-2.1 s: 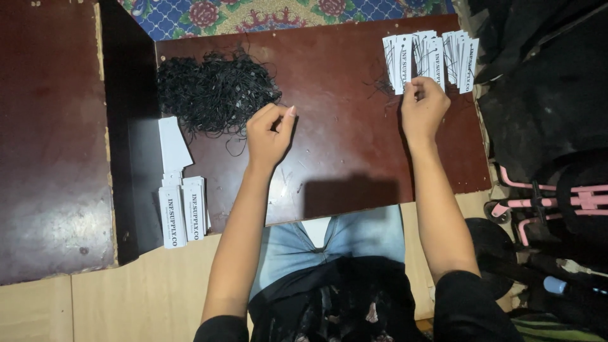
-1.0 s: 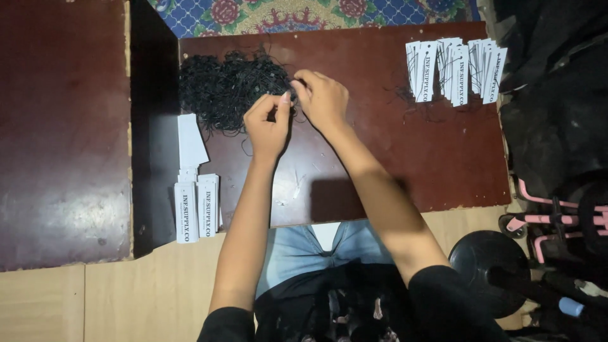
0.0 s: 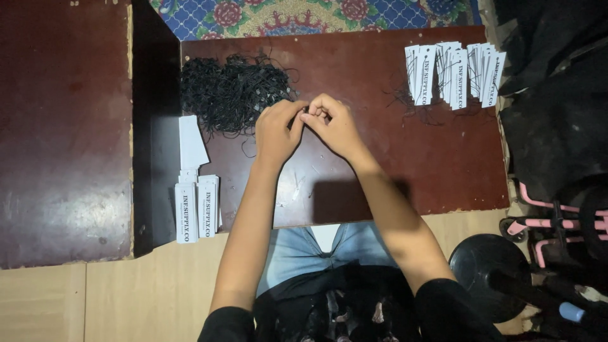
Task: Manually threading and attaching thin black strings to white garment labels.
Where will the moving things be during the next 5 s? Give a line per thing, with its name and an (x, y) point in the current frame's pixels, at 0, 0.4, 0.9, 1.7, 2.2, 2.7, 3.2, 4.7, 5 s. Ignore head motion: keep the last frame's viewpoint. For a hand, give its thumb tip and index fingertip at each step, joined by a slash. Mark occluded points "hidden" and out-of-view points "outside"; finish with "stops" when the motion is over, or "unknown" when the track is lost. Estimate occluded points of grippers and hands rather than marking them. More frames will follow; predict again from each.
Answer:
white garment label: (193, 142) (193, 142) (193, 142) (193, 142) (193, 142) (193, 142) (189, 129) (320, 117) (315, 118)
thin black string: (304, 109) (303, 107) (285, 102) (334, 104) (320, 121) (307, 128) (314, 126) (333, 114) (332, 116)
left hand: (302, 110)/(310, 103) (279, 98)/(286, 90) (253, 95)/(256, 84) (302, 109)/(300, 111) (320, 129)/(295, 138) (310, 122)/(286, 137) (203, 138)/(184, 132) (317, 109)/(315, 110) (310, 108)/(309, 110)
right hand: (304, 117)/(310, 114) (315, 106)/(320, 104) (301, 109)/(310, 104) (376, 92)/(377, 99) (332, 109)/(326, 96) (300, 135)/(295, 127) (301, 131)/(298, 128) (327, 91)/(324, 87) (324, 96)/(321, 93)

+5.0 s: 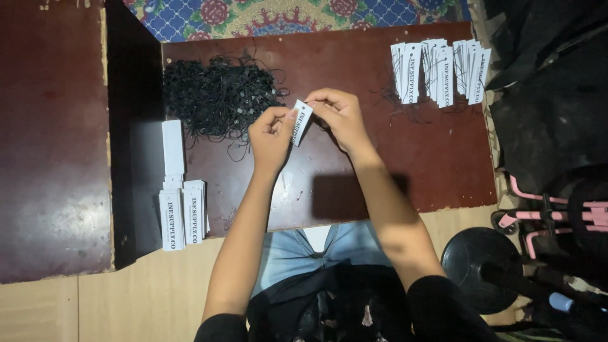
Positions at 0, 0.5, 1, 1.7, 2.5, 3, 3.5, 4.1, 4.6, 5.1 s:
white garment label: (299, 123) (298, 125) (295, 122) (301, 132) (359, 72) (344, 91) (309, 99) (370, 73) (366, 77) (366, 77)
thin black string: (317, 120) (314, 123) (308, 117) (301, 113) (326, 108) (332, 114) (313, 104) (353, 99) stops
left hand: (296, 112)/(295, 114) (295, 112)/(295, 116) (292, 109)/(291, 114) (300, 113)/(298, 113) (292, 122)/(295, 130) (316, 128)/(311, 124) (304, 116)/(308, 117) (308, 121)/(312, 121) (305, 118)/(308, 123) (253, 102)/(259, 102)
right hand: (308, 100)/(305, 97) (302, 108)/(298, 102) (300, 108)/(294, 105) (305, 111)/(301, 113) (379, 69)/(373, 64) (363, 72)/(358, 73) (317, 98)/(313, 91) (382, 76)/(375, 74) (371, 76)/(372, 67) (288, 118)/(285, 106)

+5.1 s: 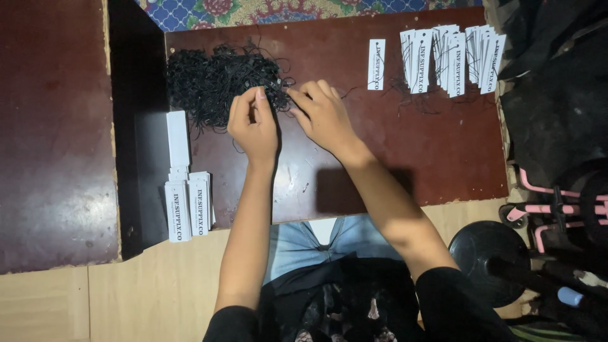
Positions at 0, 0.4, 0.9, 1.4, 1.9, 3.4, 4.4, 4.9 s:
white garment label: (177, 138) (177, 138) (177, 138) (177, 138) (177, 138) (177, 138) (176, 125) (250, 116)
thin black string: hidden hidden (290, 103) (295, 93) (318, 95) (292, 110) (297, 116) (291, 110)
left hand: (256, 91)/(263, 90) (262, 91)/(267, 90) (266, 90)/(272, 90) (286, 98)/(288, 86) (274, 96)/(279, 92) (290, 101)/(281, 122) (186, 145)/(181, 142) (240, 117)/(240, 112)
right hand: (293, 108)/(289, 95) (296, 102)/(296, 104) (295, 108)/(296, 103) (304, 88)/(301, 93) (373, 68)/(361, 71) (295, 113)/(290, 110) (292, 117)/(288, 117) (293, 110)/(287, 103)

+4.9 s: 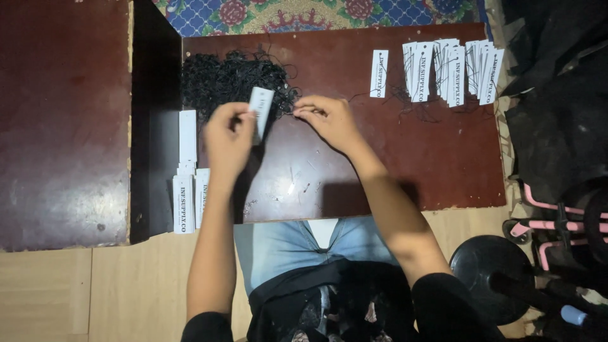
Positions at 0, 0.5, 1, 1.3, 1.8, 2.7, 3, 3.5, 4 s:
white garment label: (259, 114) (301, 122) (304, 128) (303, 127) (302, 134) (343, 95) (316, 112) (302, 104) (359, 73)
thin black string: (298, 112) (312, 107) (311, 114) (306, 107) (299, 109) (330, 115) (312, 109) (302, 104) (344, 97)
left hand: (250, 116)/(251, 111) (302, 117)/(302, 116) (303, 118)/(305, 123) (300, 119)/(302, 124) (296, 114)/(300, 112) (319, 133)/(305, 143) (318, 127)/(314, 125) (307, 120)/(306, 124) (305, 121)/(306, 128)
right hand: (300, 112)/(295, 105) (311, 102)/(306, 94) (312, 105)/(312, 93) (310, 103)/(313, 95) (305, 110)/(308, 101) (356, 74)/(364, 74) (323, 91)/(331, 86) (312, 102)/(311, 93) (369, 78)/(365, 72)

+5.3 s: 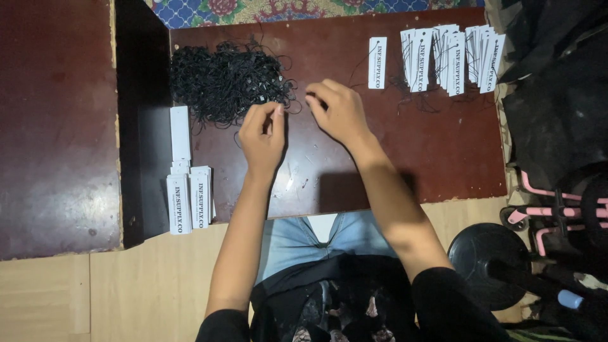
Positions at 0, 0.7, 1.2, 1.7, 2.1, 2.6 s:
thin black string: hidden (289, 107) (288, 103) (303, 91) (310, 109) (315, 109)
left hand: (278, 105)/(283, 107) (275, 102)/(277, 105) (284, 107)/(285, 97) (277, 106)/(281, 104) (305, 120)/(304, 105) (293, 115)/(291, 129)
right hand: (308, 97)/(306, 92) (294, 109)/(296, 110) (292, 99)/(292, 102) (329, 78)/(325, 80) (320, 94)/(319, 99) (337, 86)/(333, 92)

